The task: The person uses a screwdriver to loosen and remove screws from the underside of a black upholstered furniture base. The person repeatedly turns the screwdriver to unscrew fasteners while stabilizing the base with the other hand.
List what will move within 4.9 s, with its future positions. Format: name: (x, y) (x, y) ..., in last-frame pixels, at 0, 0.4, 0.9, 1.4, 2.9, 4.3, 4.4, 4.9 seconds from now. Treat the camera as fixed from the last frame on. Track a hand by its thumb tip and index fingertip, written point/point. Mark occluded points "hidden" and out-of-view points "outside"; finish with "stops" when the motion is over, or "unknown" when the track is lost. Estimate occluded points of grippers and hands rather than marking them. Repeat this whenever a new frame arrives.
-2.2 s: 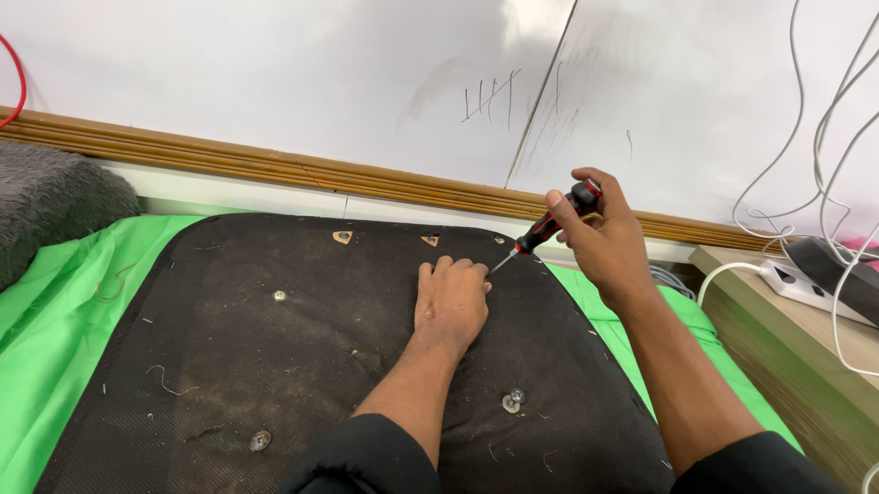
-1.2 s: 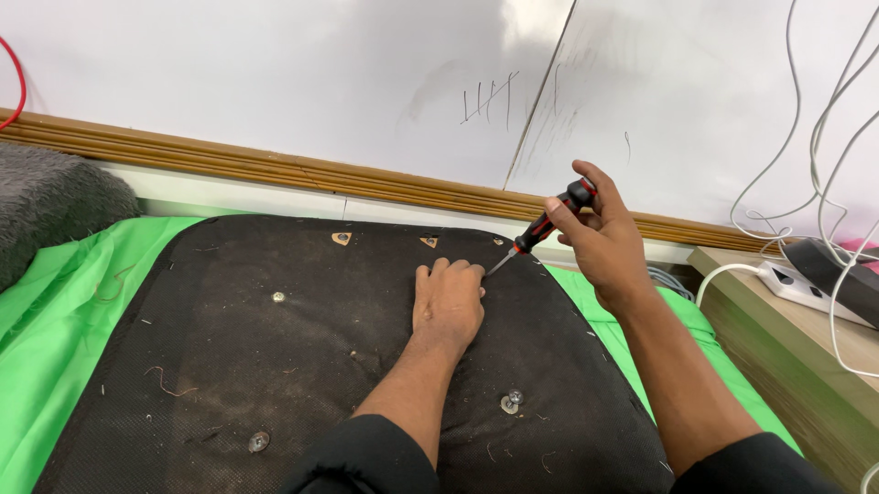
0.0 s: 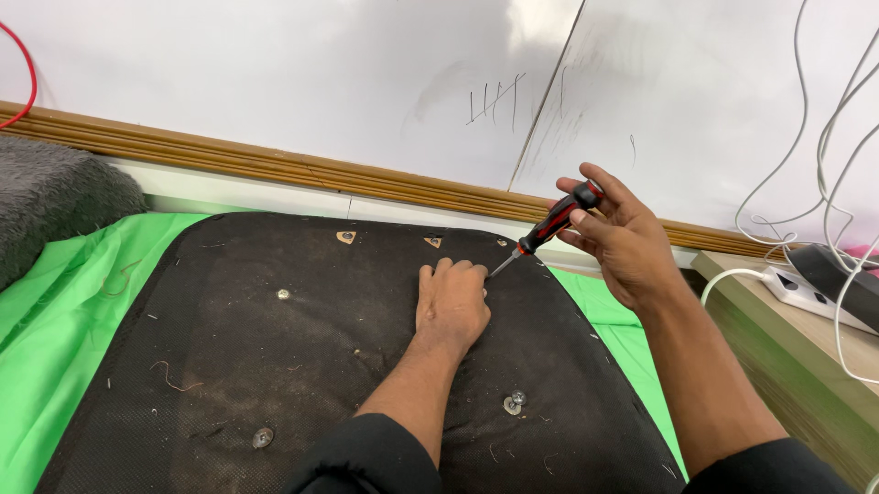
right hand: (568, 210)/(583, 167) (559, 204)/(579, 176) (550, 199)/(572, 175) (559, 198)/(577, 171) (566, 203)/(576, 171) (563, 201)/(570, 166) (567, 209)/(573, 163) (570, 208)/(576, 166)

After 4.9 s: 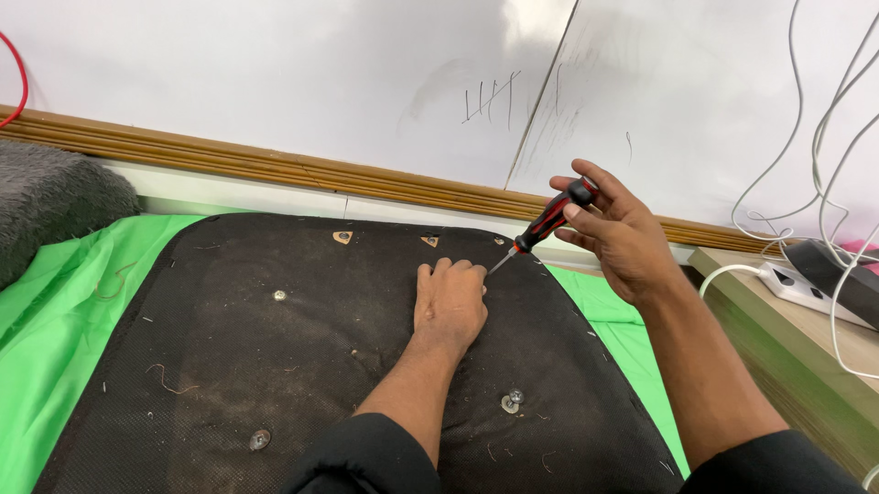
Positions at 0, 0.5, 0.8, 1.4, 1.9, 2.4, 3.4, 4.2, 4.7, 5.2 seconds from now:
right hand: (567, 206)/(572, 163) (559, 203)/(571, 158) (556, 205)/(575, 174) (564, 202)/(578, 164) (556, 201)/(571, 158) (564, 204)/(579, 169) (555, 203)/(577, 173) (562, 203)/(584, 179) (547, 207)/(571, 178) (547, 214)/(575, 182)

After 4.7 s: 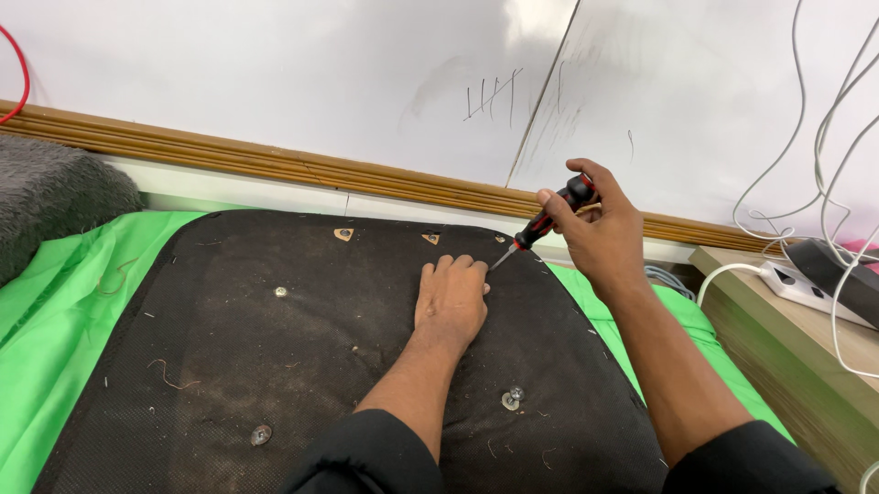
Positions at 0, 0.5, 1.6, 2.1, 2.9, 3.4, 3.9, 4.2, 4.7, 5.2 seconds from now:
red and black screwdriver: (541, 222) (545, 225) (551, 241) (546, 235) (549, 240) (559, 264) (538, 228) (535, 224) (531, 224) (542, 229)
right hand: (546, 205)/(570, 175) (546, 212)/(574, 180) (569, 224)/(581, 199) (567, 220)/(576, 192) (561, 211)/(567, 216) (594, 267)/(576, 229) (578, 191)/(565, 178) (552, 198)/(559, 167) (547, 211)/(555, 165) (551, 207)/(573, 169)

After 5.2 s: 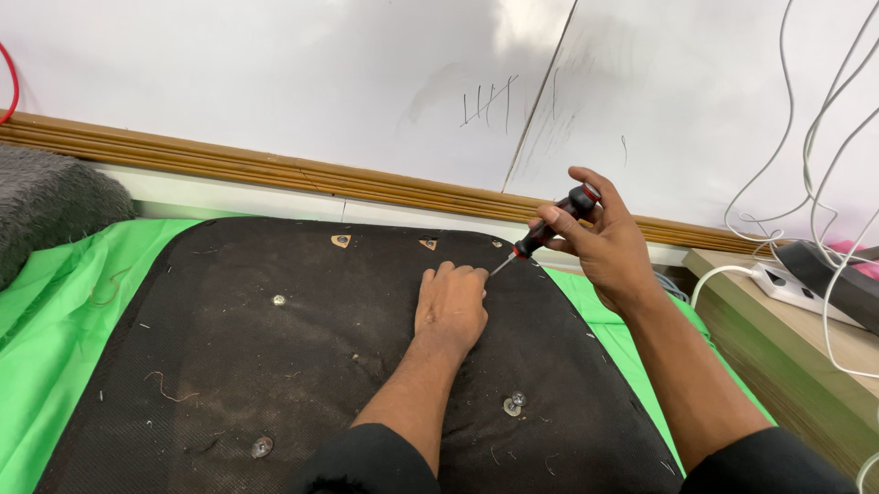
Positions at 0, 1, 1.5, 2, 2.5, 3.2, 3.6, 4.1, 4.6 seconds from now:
right hand: (550, 210)/(571, 172) (558, 226)/(570, 192) (537, 224)/(559, 192) (546, 217)/(560, 172) (546, 229)/(561, 181) (546, 219)/(566, 177) (555, 221)/(565, 181) (565, 221)/(573, 179) (565, 222)/(567, 179)

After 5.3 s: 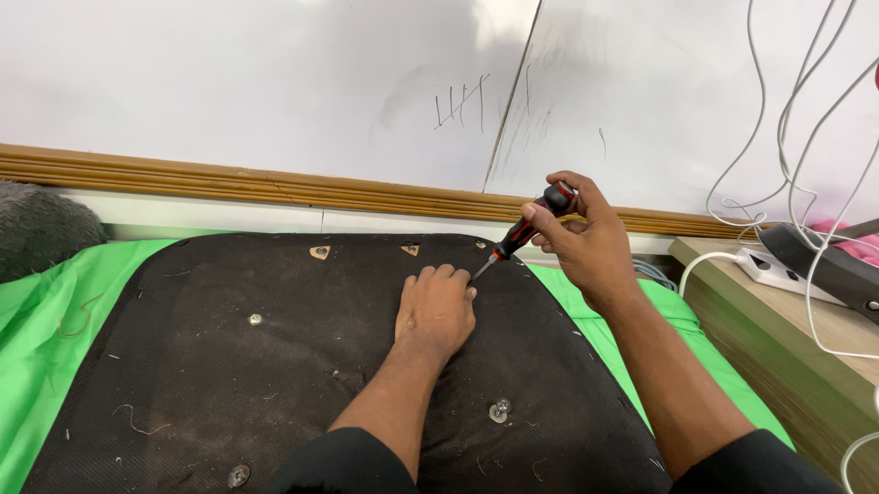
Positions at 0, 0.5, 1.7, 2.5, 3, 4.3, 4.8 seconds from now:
right hand: (530, 212)/(547, 181) (526, 220)/(541, 176) (529, 220)/(538, 166) (526, 215)/(519, 212) (512, 250)/(505, 240) (516, 214)/(545, 173) (524, 204)/(541, 171)

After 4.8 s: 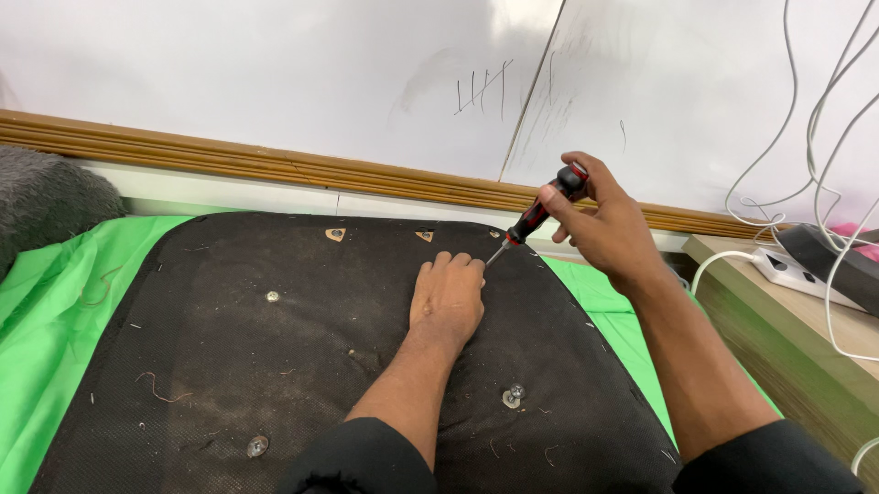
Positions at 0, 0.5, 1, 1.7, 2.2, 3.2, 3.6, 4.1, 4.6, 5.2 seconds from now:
red and black screwdriver: (533, 218) (535, 218) (540, 224) (543, 228) (544, 226) (537, 224) (539, 226) (548, 233) stops
right hand: (545, 195)/(563, 162) (543, 194)/(557, 165) (547, 204)/(566, 190) (574, 212)/(577, 166) (573, 200)/(578, 166) (561, 200)/(561, 157) (557, 199)/(565, 170) (559, 203)/(568, 173) (556, 206)/(562, 196) (558, 198)/(578, 176)

